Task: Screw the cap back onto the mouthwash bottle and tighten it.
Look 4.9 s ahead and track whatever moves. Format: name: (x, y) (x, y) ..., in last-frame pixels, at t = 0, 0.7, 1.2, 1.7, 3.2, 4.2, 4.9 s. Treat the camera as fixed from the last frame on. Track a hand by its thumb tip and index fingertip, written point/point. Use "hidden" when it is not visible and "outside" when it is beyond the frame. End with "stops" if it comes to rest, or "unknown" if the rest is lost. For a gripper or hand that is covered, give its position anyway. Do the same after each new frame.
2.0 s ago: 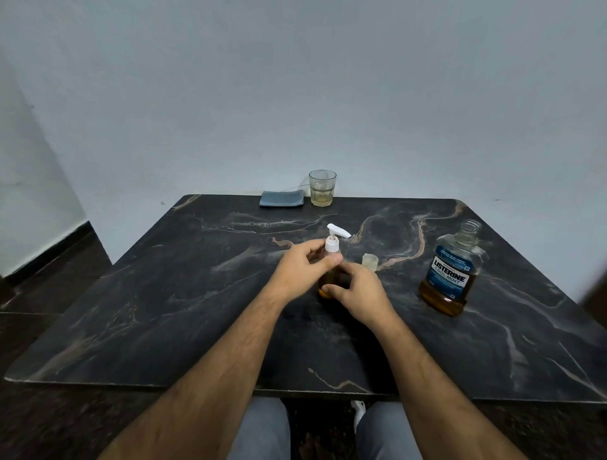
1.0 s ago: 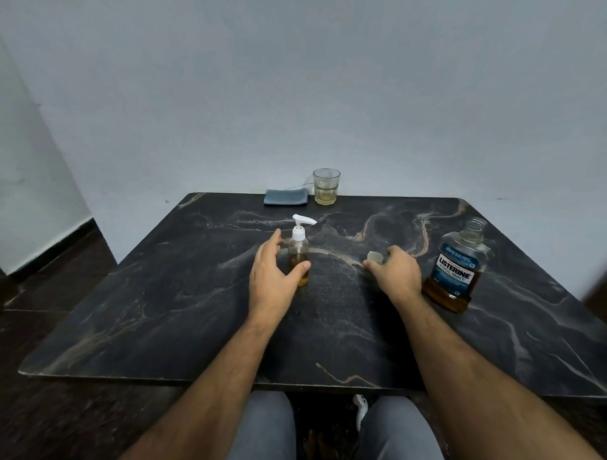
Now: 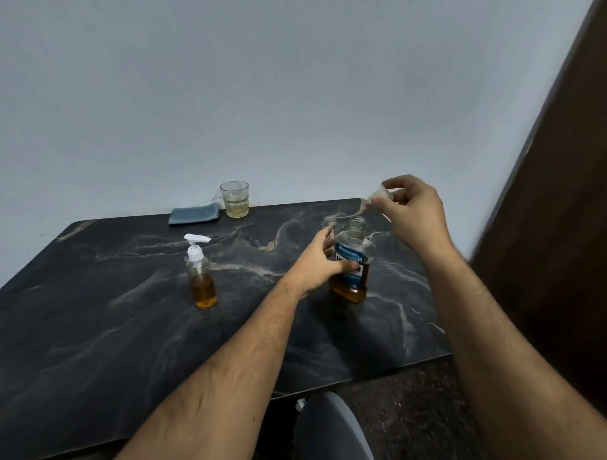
translucent mouthwash cap: (381, 196) (334, 216) (329, 225) (332, 227) (325, 228) (377, 220) (388, 221)
Listerine mouthwash bottle: (352, 264) (331, 268) (331, 268) (330, 270) (329, 269) (372, 259) (379, 258)
left hand: (357, 267)/(331, 229) (337, 269)/(329, 246) (340, 269)/(330, 254) (339, 270)/(330, 255) (337, 271)/(329, 256) (344, 277)/(357, 252) (332, 281)/(341, 258)
right hand: (374, 194)/(383, 183) (336, 217)/(322, 205) (316, 225)/(339, 217) (335, 227)/(330, 221) (311, 221)/(330, 223) (371, 278)/(380, 260) (377, 278)/(389, 274)

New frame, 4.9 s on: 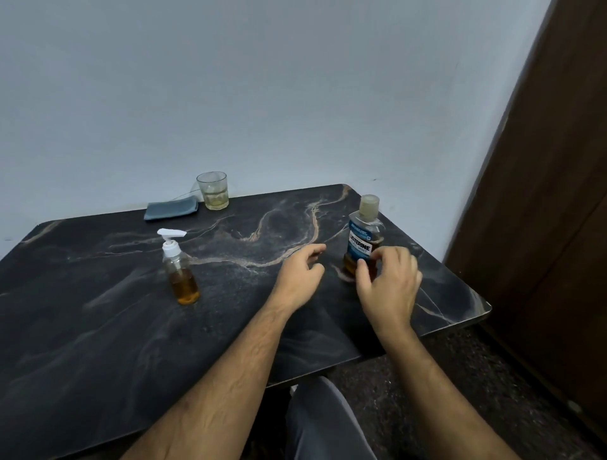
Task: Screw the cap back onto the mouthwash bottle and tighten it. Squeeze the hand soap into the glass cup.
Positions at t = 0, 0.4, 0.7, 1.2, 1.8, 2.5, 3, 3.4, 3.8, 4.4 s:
hand soap bottle with white pump: (179, 273) (179, 273) (179, 273) (179, 273) (179, 273) (179, 273) (186, 272) (231, 267) (283, 254) (264, 273)
clear glass cup: (213, 191) (213, 191) (213, 191) (213, 191) (214, 188) (177, 214) (133, 245) (159, 260) (205, 263) (208, 266)
left hand: (318, 268)/(325, 245) (227, 271)/(231, 259) (137, 257)/(142, 250) (166, 210)/(156, 199) (218, 194)/(208, 183) (190, 218)/(165, 197) (151, 249)/(110, 226) (175, 265)/(141, 238) (219, 274)/(191, 243) (221, 277)/(195, 245)
right hand: (362, 263)/(374, 258) (261, 272)/(269, 267) (231, 265)/(238, 259) (237, 212)/(236, 200) (223, 202)/(221, 187) (200, 230)/(199, 203) (174, 284)/(177, 245) (204, 266)/(218, 255) (264, 243)/(270, 234) (245, 273)/(245, 210)

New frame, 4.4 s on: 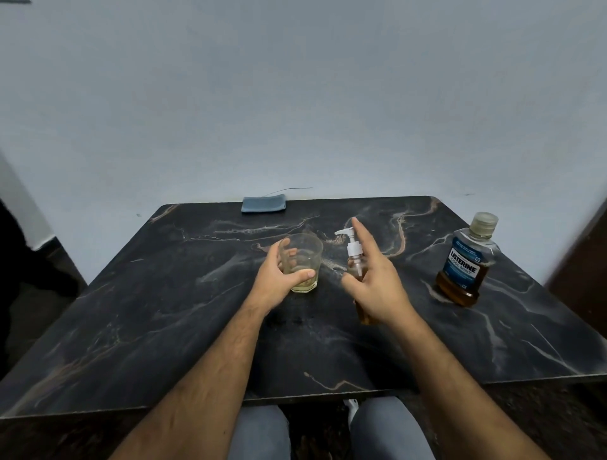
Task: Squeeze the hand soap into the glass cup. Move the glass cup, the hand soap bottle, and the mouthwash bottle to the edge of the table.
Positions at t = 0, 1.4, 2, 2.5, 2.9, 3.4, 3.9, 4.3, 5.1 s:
hand soap bottle with white pump: (359, 279) (333, 272) (337, 273) (361, 269) (367, 272) (366, 275) (361, 276) (362, 269) (345, 199)
clear glass cup: (302, 263) (301, 263) (301, 263) (301, 262) (302, 262) (302, 262) (302, 262) (302, 261) (303, 192)
left hand: (313, 275)/(291, 242) (314, 278)/(293, 242) (314, 279)/(293, 243) (315, 279)/(293, 244) (314, 281)/(293, 245) (315, 281)/(288, 244) (320, 276)/(288, 248) (318, 273)/(287, 246) (313, 201)/(291, 187)
right hand: (344, 276)/(353, 215) (313, 268)/(316, 230) (318, 269)/(323, 231) (344, 262)/(360, 224) (357, 282)/(363, 243) (366, 294)/(362, 260) (352, 297)/(363, 275) (353, 286)/(365, 264) (337, 204)/(347, 195)

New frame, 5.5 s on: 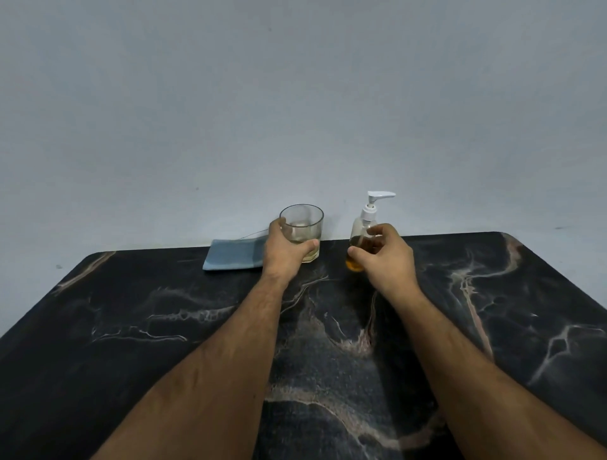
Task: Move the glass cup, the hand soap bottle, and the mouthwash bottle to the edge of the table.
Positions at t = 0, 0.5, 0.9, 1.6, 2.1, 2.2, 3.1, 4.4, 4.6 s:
hand soap bottle with white pump: (361, 239) (353, 224) stops
translucent mouthwash cap: outside outside outside outside outside outside outside (411, 177) (415, 174)
Listerine mouthwash bottle: outside outside outside outside outside outside outside (404, 216) (408, 214)
left hand: (318, 241)/(285, 220) (318, 251)/(282, 225) (319, 253)/(282, 227) (395, 404)/(366, 347) outside outside/(597, 454) outside (383, 230)/(392, 211) (388, 234)/(397, 210)
right hand: (349, 248)/(366, 232) (345, 234)/(360, 219) (339, 240)/(366, 218) (453, 394)/(465, 362) outside outside outside (412, 226)/(412, 211) (415, 223)/(418, 206)

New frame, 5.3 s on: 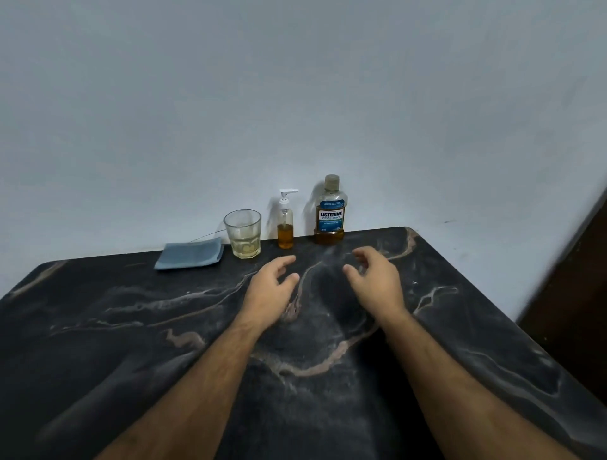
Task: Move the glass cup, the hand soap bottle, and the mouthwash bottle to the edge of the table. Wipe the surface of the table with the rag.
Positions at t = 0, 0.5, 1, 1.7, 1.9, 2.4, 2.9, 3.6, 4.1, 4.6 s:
folded blue rag: (190, 254) (190, 254) (190, 254) (181, 268) (170, 272) (206, 450) outside outside outside outside
left hand: (296, 273)/(294, 253) (174, 325)/(176, 300) (144, 265)/(141, 254) (158, 264)/(154, 274) (143, 276)/(142, 281) (157, 424)/(164, 416) outside outside outside outside
right hand: (347, 264)/(355, 249) (230, 318)/(239, 302) (211, 255)/(220, 260) (203, 258)/(204, 262) (201, 274)/(203, 276) (212, 448)/(217, 437) outside outside outside outside/(172, 439)

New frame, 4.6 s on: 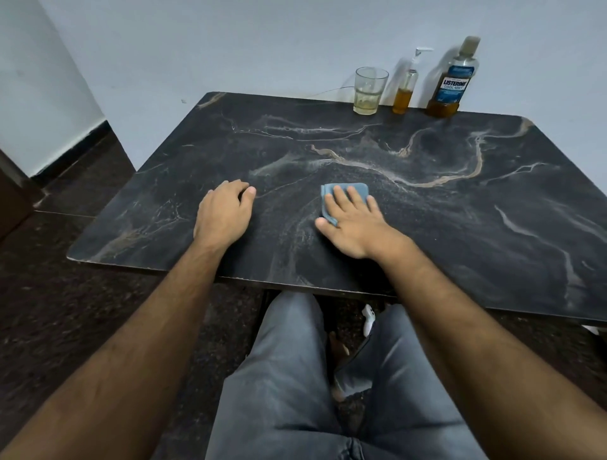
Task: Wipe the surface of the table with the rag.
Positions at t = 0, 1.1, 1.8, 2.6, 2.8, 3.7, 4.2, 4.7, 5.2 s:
folded blue rag: (344, 202) (340, 233) (324, 179) (439, 203) (431, 223) (339, 263) (427, 255) (418, 189) (333, 191)
left hand: (248, 187)/(249, 193) (265, 196)/(255, 176) (261, 189)/(253, 170) (261, 189)/(251, 172) (261, 188)/(251, 172) (255, 189)/(252, 174) (254, 189)/(251, 174) (255, 188)/(251, 174) (257, 190)/(253, 178)
right hand: (317, 220)/(327, 193) (315, 264)/(321, 221) (304, 192)/(306, 174) (417, 214)/(423, 194) (405, 237)/(413, 211) (327, 294)/(318, 247) (410, 274)/(409, 240) (392, 198)/(400, 182) (325, 201)/(318, 194)

